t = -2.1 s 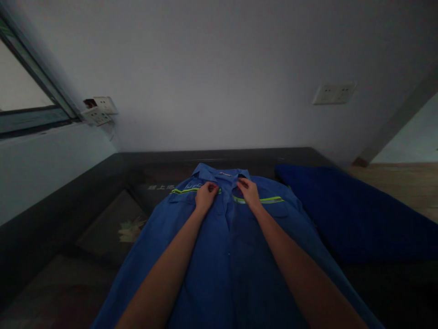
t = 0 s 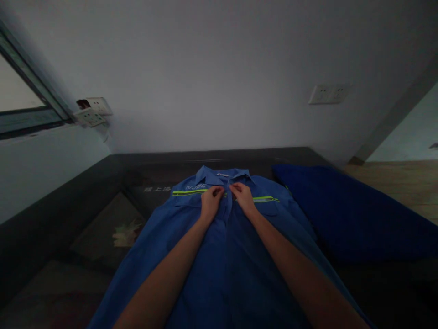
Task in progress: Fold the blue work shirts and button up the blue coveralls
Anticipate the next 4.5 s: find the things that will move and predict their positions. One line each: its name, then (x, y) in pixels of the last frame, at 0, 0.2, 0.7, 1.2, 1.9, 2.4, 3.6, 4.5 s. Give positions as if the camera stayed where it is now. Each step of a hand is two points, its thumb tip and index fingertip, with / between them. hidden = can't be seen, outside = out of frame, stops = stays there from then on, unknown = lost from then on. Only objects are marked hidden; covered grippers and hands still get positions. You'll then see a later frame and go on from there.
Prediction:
right hand: (229, 186)/(229, 188) (228, 184)/(230, 191) (227, 185)/(230, 192) (229, 183)/(232, 191) (230, 186)/(232, 191) (228, 191)/(228, 188) (227, 191)/(227, 190) (226, 194)/(226, 193)

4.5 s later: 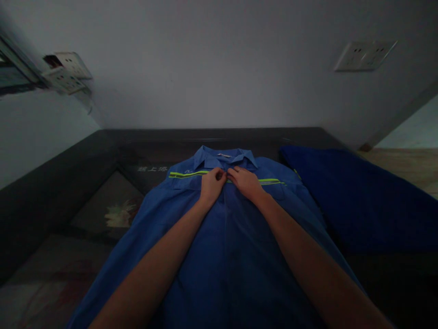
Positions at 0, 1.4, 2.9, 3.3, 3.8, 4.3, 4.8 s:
blue work shirt with yellow reflective stripe: (226, 238) (226, 238) (225, 239) (226, 237) (225, 237) (225, 235) (227, 248)
left hand: (225, 175)/(226, 177) (223, 176)/(223, 177) (225, 175)/(224, 176) (225, 176)/(224, 175) (223, 172)/(223, 177) (223, 174)/(221, 169) (218, 207)/(216, 200)
right hand: (228, 177)/(228, 175) (227, 176)/(227, 175) (229, 172)/(230, 174) (229, 172)/(230, 175) (228, 172)/(232, 173) (229, 174)/(230, 175) (230, 213)/(230, 210)

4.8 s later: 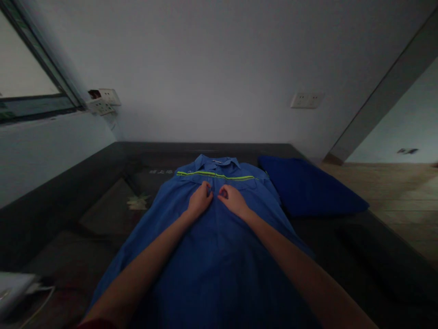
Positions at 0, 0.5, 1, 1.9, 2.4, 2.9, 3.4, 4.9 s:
blue work shirt with yellow reflective stripe: (218, 219) (218, 226) (221, 228) stops
left hand: (212, 193)/(211, 189) (217, 240)/(212, 237) (223, 260)/(217, 251) (219, 257)/(216, 263) (217, 202)/(219, 198) (216, 201)/(215, 199) (216, 198)/(216, 199) (218, 194)/(220, 194)
right hand: (219, 196)/(220, 194) (217, 201)/(219, 202) (227, 199)/(229, 202) (228, 201)/(227, 198) (224, 196)/(222, 195) (224, 197)/(223, 196) (222, 195)/(221, 195) (224, 193)/(221, 193)

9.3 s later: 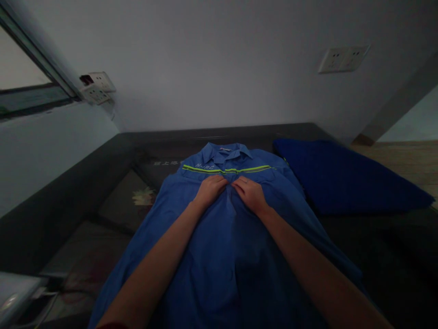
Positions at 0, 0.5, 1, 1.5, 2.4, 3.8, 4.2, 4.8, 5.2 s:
left hand: (227, 186)/(229, 186) (224, 188)/(228, 189) (222, 185)/(229, 180) (222, 186)/(229, 180) (231, 228)/(234, 221) (231, 223)/(232, 223) (231, 223)/(232, 222) (231, 219)/(233, 219) (229, 220)/(232, 218)
right hand: (233, 185)/(232, 187) (231, 188)/(230, 191) (231, 184)/(230, 183) (232, 185)/(233, 186) (236, 229)/(242, 215) (242, 226)/(238, 219) (240, 229)/(239, 219) (242, 214)/(240, 219) (234, 219)/(235, 219)

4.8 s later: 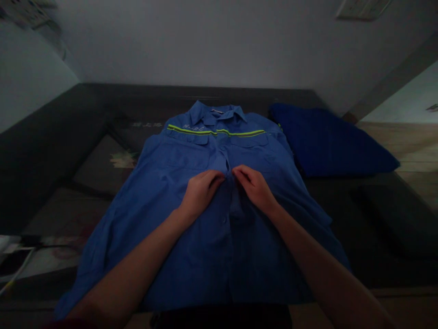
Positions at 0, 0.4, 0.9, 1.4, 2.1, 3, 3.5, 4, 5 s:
left hand: (222, 179)/(224, 179) (219, 179)/(223, 178) (218, 180)/(220, 173) (222, 176)/(220, 178) (220, 177)/(219, 186) (221, 177)/(220, 182) (221, 176)/(219, 179) (224, 178)/(220, 177) (223, 221)/(223, 221)
right hand: (234, 172)/(231, 178) (225, 178)/(225, 179) (222, 177)/(223, 177) (221, 179)/(223, 180) (223, 176)/(223, 180) (225, 174)/(229, 179) (225, 177)/(227, 181) (227, 174)/(228, 181) (234, 224)/(235, 225)

